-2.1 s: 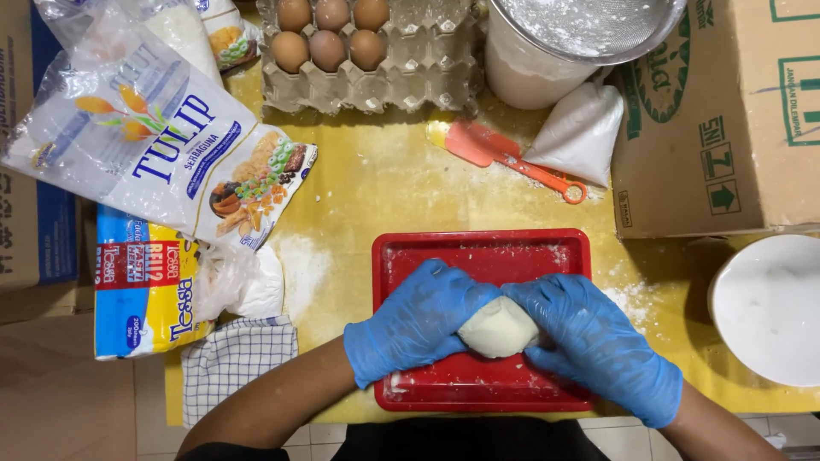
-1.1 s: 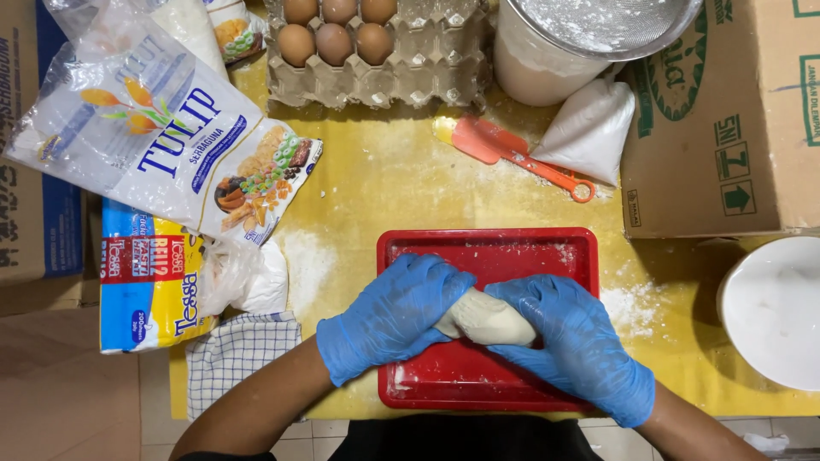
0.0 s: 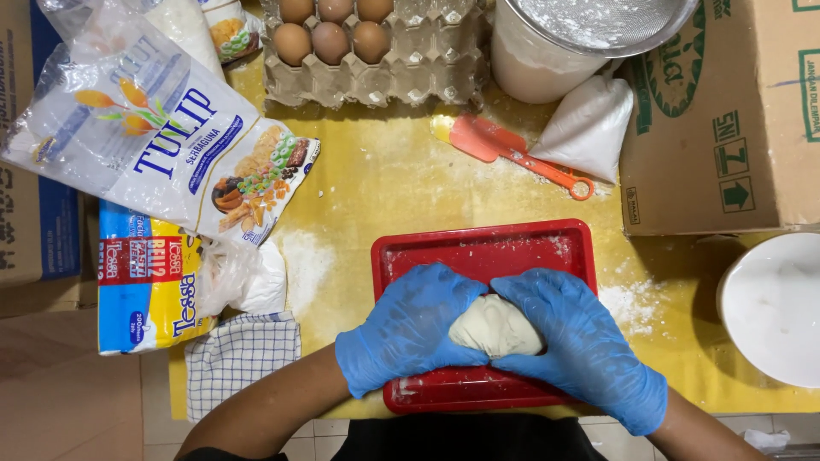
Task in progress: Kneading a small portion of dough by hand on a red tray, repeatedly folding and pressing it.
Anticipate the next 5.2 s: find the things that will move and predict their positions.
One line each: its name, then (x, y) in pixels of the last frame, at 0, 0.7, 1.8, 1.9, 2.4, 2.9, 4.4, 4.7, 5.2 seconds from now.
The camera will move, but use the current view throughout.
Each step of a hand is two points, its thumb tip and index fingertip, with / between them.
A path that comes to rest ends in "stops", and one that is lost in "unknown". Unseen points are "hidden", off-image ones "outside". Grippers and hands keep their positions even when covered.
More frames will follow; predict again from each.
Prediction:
white dough lump: (493, 325) (500, 324) (521, 376) (519, 350) (526, 330) (699, 317) (490, 294) stops
red rectangular tray: (487, 316) (487, 316) (487, 316) (487, 316) (502, 327) (495, 285) stops
left hand: (500, 351)/(469, 321) (485, 372)/(492, 283) (476, 373)/(506, 325) (464, 309)/(503, 289) (455, 271)/(494, 256) (396, 192)/(466, 202) (479, 311)/(467, 294) (487, 354)/(484, 252) (488, 325)/(483, 272)
right hand: (488, 361)/(496, 288) (514, 378)/(516, 288) (599, 318)/(513, 275) (596, 306)/(503, 269) (557, 376)/(503, 344) (671, 279)/(621, 282) (491, 305)/(505, 291) (482, 353)/(492, 243) (486, 328)/(484, 268)

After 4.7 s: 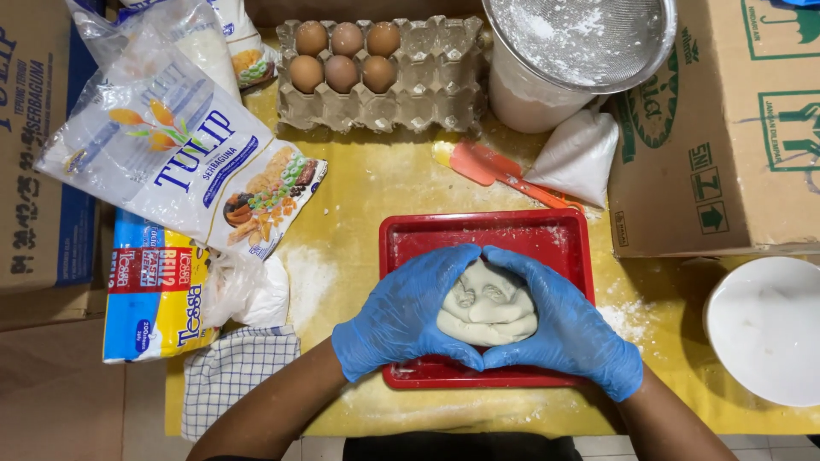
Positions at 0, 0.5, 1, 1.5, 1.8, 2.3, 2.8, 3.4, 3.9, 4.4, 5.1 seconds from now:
white dough lump: (486, 305) (487, 309) (487, 306) (486, 311) (490, 318) (480, 315) (485, 303) (490, 310) (489, 307) (530, 381) (539, 328)
left hand: (483, 368)/(481, 269) (484, 339)/(480, 288) (486, 336)/(475, 279) (484, 307)/(467, 296) (484, 307)/(461, 307) (465, 310)/(462, 281) (481, 353)/(469, 280) (488, 362)/(477, 281) (500, 336)/(462, 289) (499, 422)/(520, 342) (419, 288)/(444, 252)
right hand: (478, 367)/(488, 261) (483, 342)/(481, 284) (489, 328)/(492, 271) (486, 318)/(494, 279) (489, 319)/(497, 301) (504, 339)/(504, 296) (480, 336)/(483, 264) (495, 343)/(490, 272) (481, 330)/(494, 275) (569, 302)/(523, 281) (536, 400)/(553, 264)

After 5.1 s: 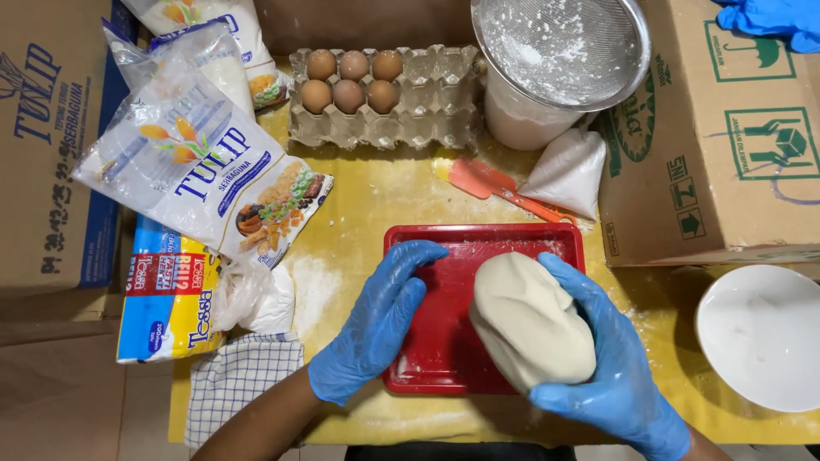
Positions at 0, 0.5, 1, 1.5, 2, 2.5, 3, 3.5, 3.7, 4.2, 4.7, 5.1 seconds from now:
white dough lump: (532, 324) (478, 316) (487, 306) (484, 311) (487, 329) (484, 316) (484, 310) (484, 311) (490, 312) (481, 309) (477, 319) (478, 322)
left hand: (419, 285)/(442, 254) (487, 370)/(477, 279) (484, 333)/(471, 303) (467, 366)/(473, 269) (463, 322)/(476, 306) (472, 353)/(467, 302) (474, 324)/(457, 305) (477, 334)/(469, 297) (475, 321)/(467, 295) (482, 338)/(478, 288) (487, 346)/(471, 296) (474, 350)/(473, 295)
right hand: (529, 391)/(544, 265) (468, 358)/(477, 273) (479, 324)/(486, 306) (493, 358)/(496, 267) (494, 332)/(494, 305) (490, 366)/(493, 299) (497, 344)/(496, 300) (507, 311)/(505, 295) (512, 298)/(509, 273) (491, 337)/(489, 304) (465, 345)/(481, 282) (477, 348)/(481, 282)

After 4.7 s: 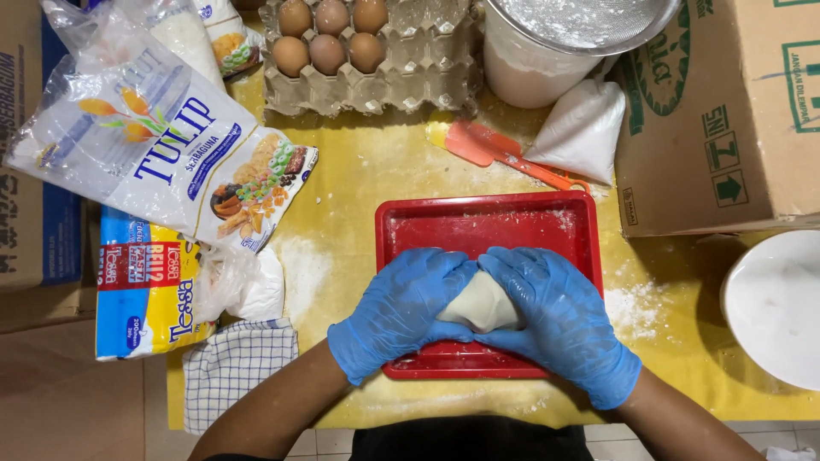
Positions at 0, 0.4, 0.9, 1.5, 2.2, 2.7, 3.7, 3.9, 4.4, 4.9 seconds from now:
white dough lump: (479, 302) (480, 303) (482, 300) (480, 310) (490, 290) (519, 357) (635, 300) (477, 299) (485, 309) (496, 302)
left hand: (490, 332)/(473, 277) (477, 334)/(475, 275) (478, 328)/(483, 266) (480, 349)/(485, 274) (498, 345)/(483, 263) (511, 409)/(494, 311) (380, 269)/(415, 232) (439, 317)/(424, 225) (497, 346)/(477, 283) (479, 310)/(455, 300)
right hand: (466, 330)/(483, 262) (480, 331)/(484, 260) (477, 331)/(484, 239) (471, 334)/(484, 251) (470, 328)/(488, 275) (572, 296)/(513, 265) (574, 357)/(668, 245) (510, 338)/(486, 284) (498, 327)/(495, 279) (535, 316)/(524, 308)

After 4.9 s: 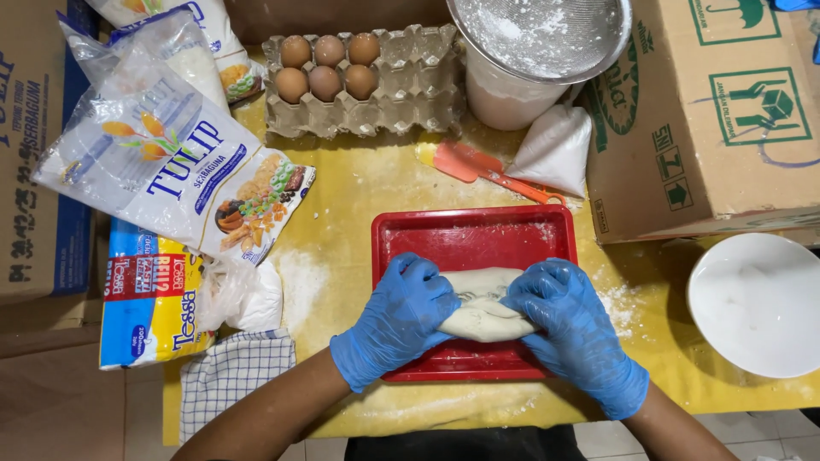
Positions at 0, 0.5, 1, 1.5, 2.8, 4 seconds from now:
white dough lump: (483, 305) (478, 302) (474, 304) (475, 297) (471, 292) (520, 373)
left hand: (467, 313)/(445, 304) (479, 320)/(461, 265) (476, 280)/(460, 278) (485, 386)/(474, 269) (478, 338)/(470, 257) (499, 410)/(509, 320)
right hand: (518, 317)/(508, 309) (484, 344)/(485, 260) (482, 293)/(482, 269) (475, 351)/(494, 257) (485, 326)/(483, 266) (373, 266)/(337, 226)

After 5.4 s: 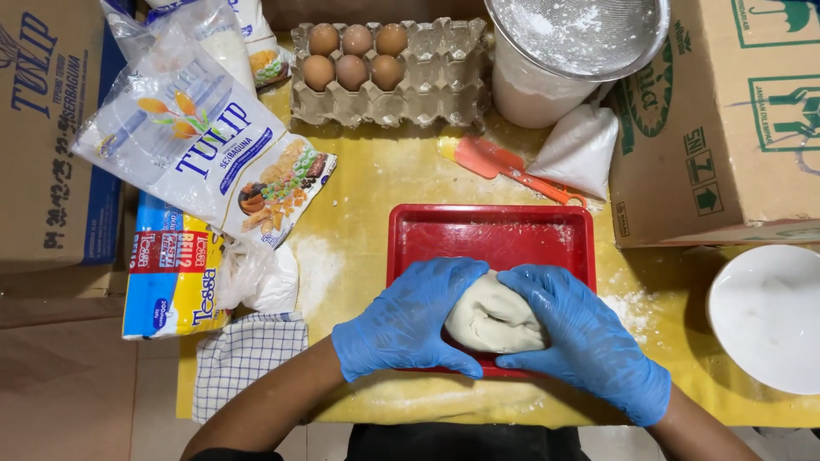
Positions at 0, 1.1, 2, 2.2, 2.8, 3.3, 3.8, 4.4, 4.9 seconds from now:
white dough lump: (495, 315) (491, 283) (492, 283) (493, 284) (495, 275) (490, 282) (491, 283) (492, 293) (485, 280)
left hand: (482, 379)/(489, 276) (471, 282)/(465, 260) (487, 286)/(488, 256) (480, 279)/(484, 254) (467, 310)/(467, 231) (463, 303)/(462, 250) (484, 339)/(477, 241) (483, 319)/(479, 277) (503, 354)/(481, 251)
right hand: (487, 355)/(494, 296) (507, 288)/(509, 244) (506, 282)/(498, 241) (510, 282)/(499, 247) (513, 315)/(525, 233) (520, 302)/(521, 249) (492, 342)/(513, 233) (496, 314)/(498, 268) (481, 335)/(496, 252)

